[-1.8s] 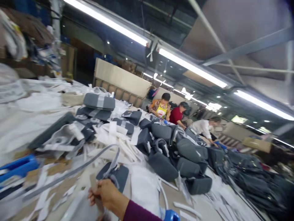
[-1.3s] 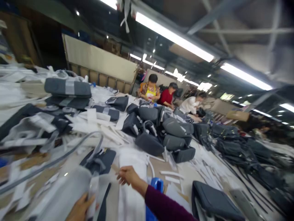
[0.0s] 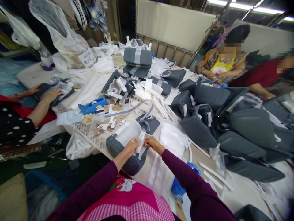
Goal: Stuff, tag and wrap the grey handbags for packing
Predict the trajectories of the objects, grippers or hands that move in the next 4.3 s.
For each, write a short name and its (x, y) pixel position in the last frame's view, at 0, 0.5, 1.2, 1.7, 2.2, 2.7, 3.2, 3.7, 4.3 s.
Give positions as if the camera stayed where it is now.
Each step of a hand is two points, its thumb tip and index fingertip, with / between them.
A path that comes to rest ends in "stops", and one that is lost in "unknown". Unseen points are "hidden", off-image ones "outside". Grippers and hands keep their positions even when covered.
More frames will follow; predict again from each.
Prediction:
right hand: (145, 143)/(144, 142) (148, 147)/(146, 141) (149, 142)/(147, 141) (145, 144)/(145, 143) (147, 146)/(146, 143) (144, 141)/(142, 144) (142, 139)/(141, 140) (140, 140)/(138, 139) (139, 140)/(138, 140)

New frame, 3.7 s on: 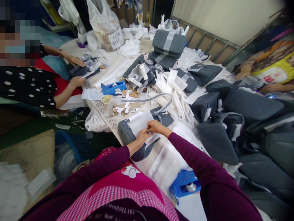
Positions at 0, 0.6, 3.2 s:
right hand: (150, 131)/(149, 129) (149, 131)/(148, 131) (162, 177)/(158, 176)

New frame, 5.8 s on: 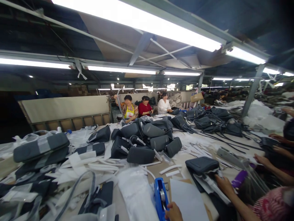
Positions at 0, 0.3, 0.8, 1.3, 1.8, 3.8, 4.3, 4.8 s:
piece of clear tape: hidden hidden hidden (167, 218) outside hidden outside outside
right hand: (168, 209)/(169, 207) (167, 211)/(169, 208) (167, 208)/(169, 205) (168, 217)/(171, 214) outside (175, 195)/(175, 195) outside outside

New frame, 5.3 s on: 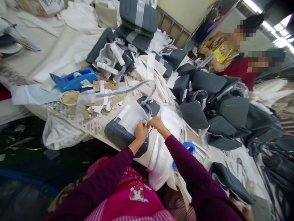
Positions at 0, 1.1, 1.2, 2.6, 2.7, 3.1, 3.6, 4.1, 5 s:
grey handbag with white foam wrap: (130, 125) (135, 122) (136, 122) (136, 122) (136, 122) (133, 124) stops
long grey strap in clear plastic sleeve: (126, 91) (126, 91) (126, 91) (126, 91) (126, 91) (126, 91) (131, 87) (140, 84) (145, 73)
left hand: (149, 125)/(147, 125) (149, 127)/(148, 124) (149, 127)/(148, 125) (146, 122)/(144, 127) (146, 123)/(145, 125) (146, 125)/(148, 123) (127, 90)/(129, 87) (133, 87)/(133, 83) (146, 70)/(143, 63)

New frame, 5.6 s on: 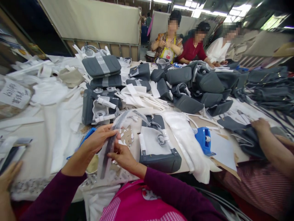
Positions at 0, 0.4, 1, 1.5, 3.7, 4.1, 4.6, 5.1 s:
long grey strap in clear plastic sleeve: (116, 129) (115, 129) (126, 128) (129, 124) (152, 133) (151, 130) (155, 122) (148, 125)
left hand: (120, 131)/(121, 131) (114, 139)/(113, 144) (116, 143)/(110, 139) (133, 130)/(135, 130) (154, 157)/(154, 159) (158, 138)/(156, 137) (160, 123)/(158, 123) (159, 134)/(158, 132)
right hand: (108, 155)/(109, 152) (146, 132)/(146, 128) unknown

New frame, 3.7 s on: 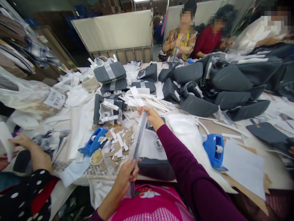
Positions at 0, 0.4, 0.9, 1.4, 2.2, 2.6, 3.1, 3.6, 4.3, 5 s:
long grey strap in clear plastic sleeve: (140, 136) (137, 133) (141, 126) (134, 128) (139, 131) (141, 133) (138, 131) (143, 130) (143, 137) (144, 138)
left hand: (137, 160)/(139, 163) (141, 142)/(142, 141) (146, 127)/(146, 127) (142, 139)/(143, 136) (140, 142)/(141, 136) (142, 144)/(144, 140) (142, 142)/(141, 137) unknown
right hand: (143, 106)/(142, 107) (141, 156)/(139, 153) (158, 145)/(155, 145) (144, 140)/(143, 141) (148, 141)/(141, 141) (148, 144)/(144, 145) (148, 142)/(147, 140) (148, 145)/(149, 149) (145, 155)/(143, 159) (143, 154)/(142, 157)

